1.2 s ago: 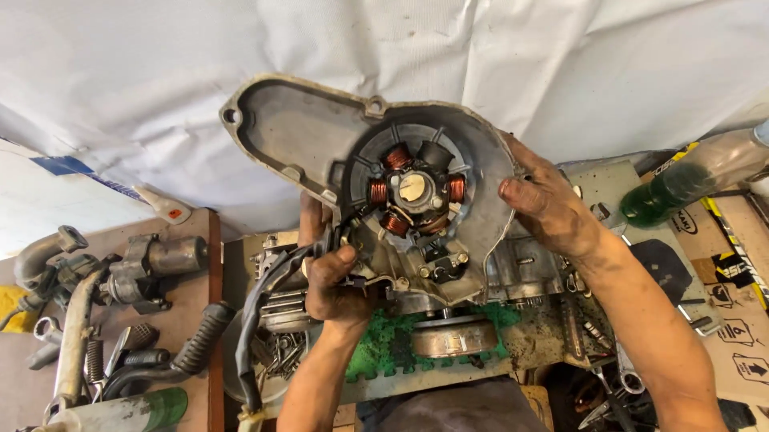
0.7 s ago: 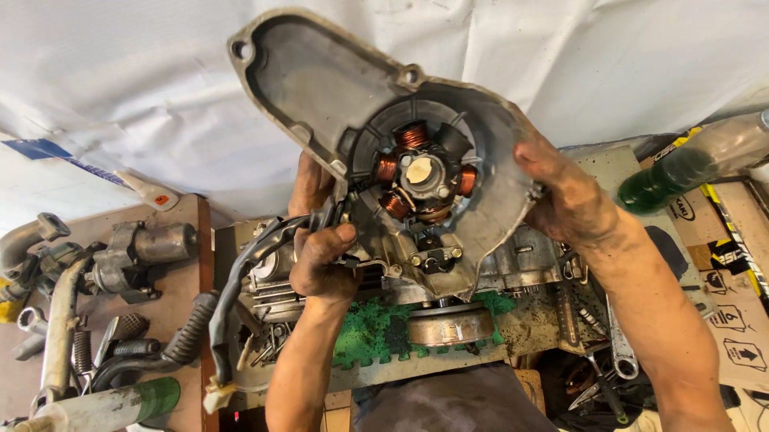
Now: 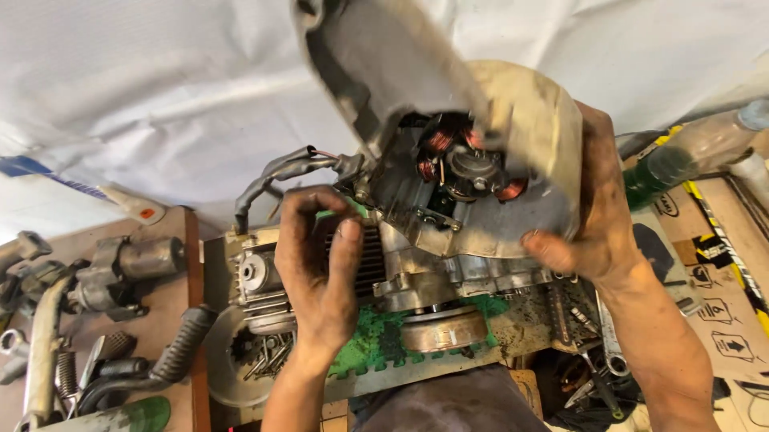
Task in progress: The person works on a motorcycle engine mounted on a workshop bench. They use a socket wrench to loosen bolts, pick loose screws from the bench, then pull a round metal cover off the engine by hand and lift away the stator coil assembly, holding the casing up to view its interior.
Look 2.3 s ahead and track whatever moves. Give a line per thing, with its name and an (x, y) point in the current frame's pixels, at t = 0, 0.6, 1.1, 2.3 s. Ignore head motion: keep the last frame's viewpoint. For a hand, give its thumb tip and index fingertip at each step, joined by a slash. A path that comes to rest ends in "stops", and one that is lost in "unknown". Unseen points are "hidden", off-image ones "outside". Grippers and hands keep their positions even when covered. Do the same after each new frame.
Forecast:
metal stator cover with copper coils and wiring: (463, 162) (461, 190) (444, 213) (595, 311)
left hand: (354, 226)/(334, 210) (438, 225)/(440, 207) (417, 267)/(458, 247) (566, 364)/(567, 347)
right hand: (537, 240)/(555, 119) (495, 279)/(584, 216) (497, 317)/(531, 218) (603, 382)/(654, 347)

